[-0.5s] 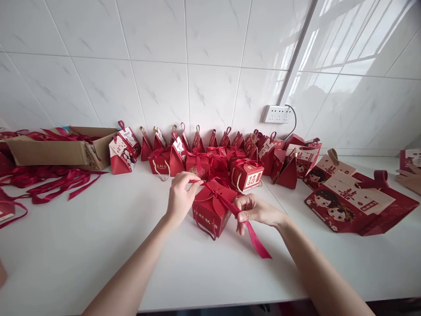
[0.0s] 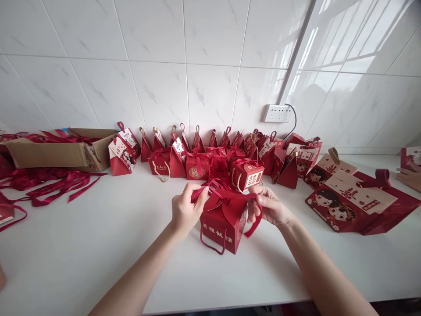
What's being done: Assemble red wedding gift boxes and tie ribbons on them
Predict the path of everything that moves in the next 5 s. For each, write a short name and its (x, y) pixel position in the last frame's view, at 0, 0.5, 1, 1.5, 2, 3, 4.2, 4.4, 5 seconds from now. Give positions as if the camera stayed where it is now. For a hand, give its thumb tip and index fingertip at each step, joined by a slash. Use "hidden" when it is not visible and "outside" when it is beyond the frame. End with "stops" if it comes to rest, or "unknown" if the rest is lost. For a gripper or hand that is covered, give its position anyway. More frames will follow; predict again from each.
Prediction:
red gift box with gold emblem and cord handles: (222, 219) (212, 208) (220, 218) (220, 210) (221, 211) (222, 214) (221, 216) stops
red satin ribbon: (224, 197) (214, 191) (219, 197) (221, 192) (219, 196) (221, 200) (215, 190) (216, 188) (220, 190)
left hand: (205, 189)/(202, 193) (201, 184)/(200, 189) (199, 183)/(200, 193) (198, 179)/(200, 186) (211, 196)/(196, 208) (206, 206)/(193, 207) (207, 195)/(206, 195) (209, 192)/(203, 197) (224, 179)/(227, 183)
right hand: (256, 197)/(259, 205) (241, 199)/(247, 204) (254, 190)/(258, 200) (258, 188)/(262, 194) (235, 192)/(243, 206) (241, 201)/(252, 204) (220, 190)/(221, 190) (220, 189)/(224, 185) (219, 193)/(225, 189)

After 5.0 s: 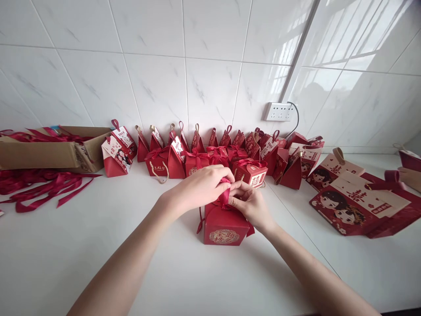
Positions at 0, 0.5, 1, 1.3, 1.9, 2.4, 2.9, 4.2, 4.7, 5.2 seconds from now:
red gift box with gold emblem and cord handles: (224, 224) (225, 224) (226, 226) (226, 226) (227, 225) (227, 225) (227, 225) (228, 228) (228, 231) (226, 231)
left hand: (228, 183)/(232, 187) (246, 189)/(237, 187) (221, 191)/(219, 192) (221, 203)/(220, 209) (224, 194)/(223, 198) (226, 196)/(227, 199) (225, 195)/(223, 199) (231, 200)/(225, 198) (231, 199)/(226, 199) (228, 199)/(222, 199)
right hand: (223, 199)/(228, 193) (222, 202)/(230, 193) (222, 201)/(232, 195) (223, 198)/(232, 196) (227, 199)/(233, 196) (229, 196)/(232, 194) (230, 197)/(226, 198) (231, 196)/(225, 192) (234, 204)/(227, 195) (230, 212)/(231, 208)

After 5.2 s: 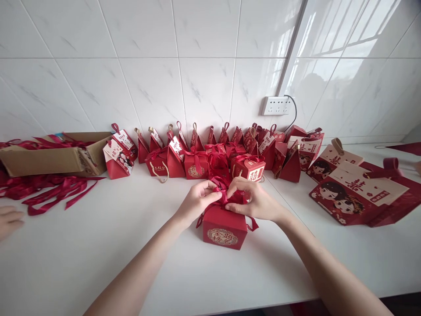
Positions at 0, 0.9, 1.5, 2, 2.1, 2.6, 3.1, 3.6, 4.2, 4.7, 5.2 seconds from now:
red satin ribbon: (222, 197) (223, 202) (223, 206) (222, 204) (220, 202) (220, 202) (220, 205) (221, 207) (223, 208) (224, 208) (224, 211)
left hand: (224, 193)/(219, 194) (210, 196)/(206, 202) (212, 205)/(206, 207) (213, 196)/(208, 204) (209, 185)/(210, 189) (214, 188)/(210, 193) (207, 181)/(199, 189) (217, 203)/(205, 212) (220, 210)/(205, 216) (217, 212)/(202, 215) (214, 216)/(197, 216)
right hand: (226, 206)/(227, 202) (241, 204)/(239, 211) (231, 218)/(253, 218) (236, 212)/(241, 213) (232, 208)/(244, 212) (232, 212)/(244, 212) (231, 204)/(239, 206) (231, 213)/(246, 214) (227, 205)/(244, 219) (235, 211)/(251, 210) (243, 218)/(255, 210)

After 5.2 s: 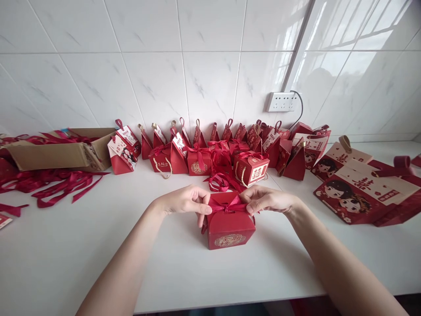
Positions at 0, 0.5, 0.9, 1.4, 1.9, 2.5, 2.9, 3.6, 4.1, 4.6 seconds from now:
red gift box with gold emblem and cord handles: (230, 224) (229, 224) (229, 220) (223, 201) (224, 203) (219, 211) stops
red satin ribbon: (227, 207) (227, 207) (231, 202) (222, 188) (226, 189) (222, 195) (225, 195) (224, 197) (225, 195) (225, 193)
left hand: (217, 212)/(200, 211) (218, 210)/(200, 211) (225, 232)/(224, 181) (204, 177)/(205, 173) (223, 191)/(224, 188) (221, 199)/(224, 188) (223, 200)/(225, 187) (222, 196)/(216, 198) (222, 195)/(215, 195) (220, 194)/(229, 192)
right hand: (246, 214)/(258, 207) (250, 216)/(260, 210) (239, 180)/(238, 188) (243, 173)/(257, 186) (231, 184)/(243, 189) (238, 207)/(251, 207) (232, 228)/(234, 245) (221, 238)/(236, 264) (242, 192)/(249, 231) (236, 190)/(247, 197)

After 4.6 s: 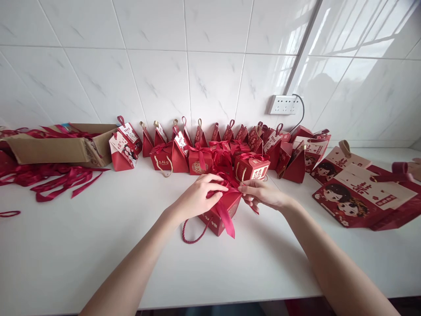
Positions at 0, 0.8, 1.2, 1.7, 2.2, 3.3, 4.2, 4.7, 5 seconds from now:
red gift box with gold emblem and cord handles: (220, 209) (220, 210) (230, 217) (231, 219) (232, 223) (221, 201) (223, 199) (229, 179) (229, 181)
red satin ribbon: (226, 192) (226, 195) (226, 202) (228, 204) (228, 206) (222, 186) (222, 185) (224, 178) (224, 180)
left hand: (221, 193)/(230, 191) (223, 194)/(228, 181) (224, 196)/(220, 191) (218, 199)/(206, 202) (220, 201)/(207, 211) unknown
right hand: (237, 189)/(248, 197) (246, 188)/(252, 198) (245, 203)/(234, 191) (238, 196)/(249, 201) (237, 198)/(250, 200) (235, 184)/(242, 189) (227, 210)/(226, 171) (232, 196)/(239, 160) (232, 196)/(239, 161)

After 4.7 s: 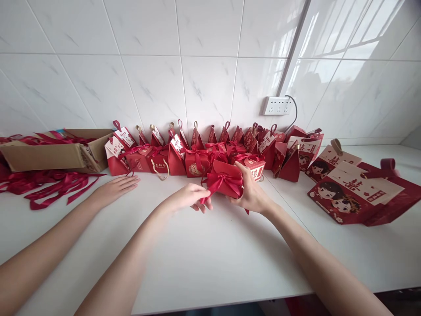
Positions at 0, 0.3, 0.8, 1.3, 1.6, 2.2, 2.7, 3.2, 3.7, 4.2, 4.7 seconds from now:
red gift box with gold emblem and cord handles: (226, 181) (226, 182) (222, 186) (221, 187) (223, 187) (224, 188) (223, 189) (224, 189) (224, 188) (223, 189) (220, 190)
left hand: (214, 193)/(209, 206) (210, 208)/(204, 215) (210, 179)/(204, 181) (208, 178)/(203, 186) (214, 187)/(206, 191) (208, 182)/(202, 191) (207, 184)/(203, 192) (209, 184)/(203, 191) (209, 185)/(203, 192) (209, 185)/(202, 192) (206, 185)/(202, 194)
right hand: (229, 197)/(234, 161) (229, 197)/(234, 163) (227, 201)/(229, 166) (231, 187)/(236, 177) (232, 180)/(240, 184) (234, 178)/(244, 187) (234, 178)/(242, 188) (234, 178)/(244, 187) (238, 270)/(230, 217) (258, 265)/(245, 223) (246, 174)/(245, 180)

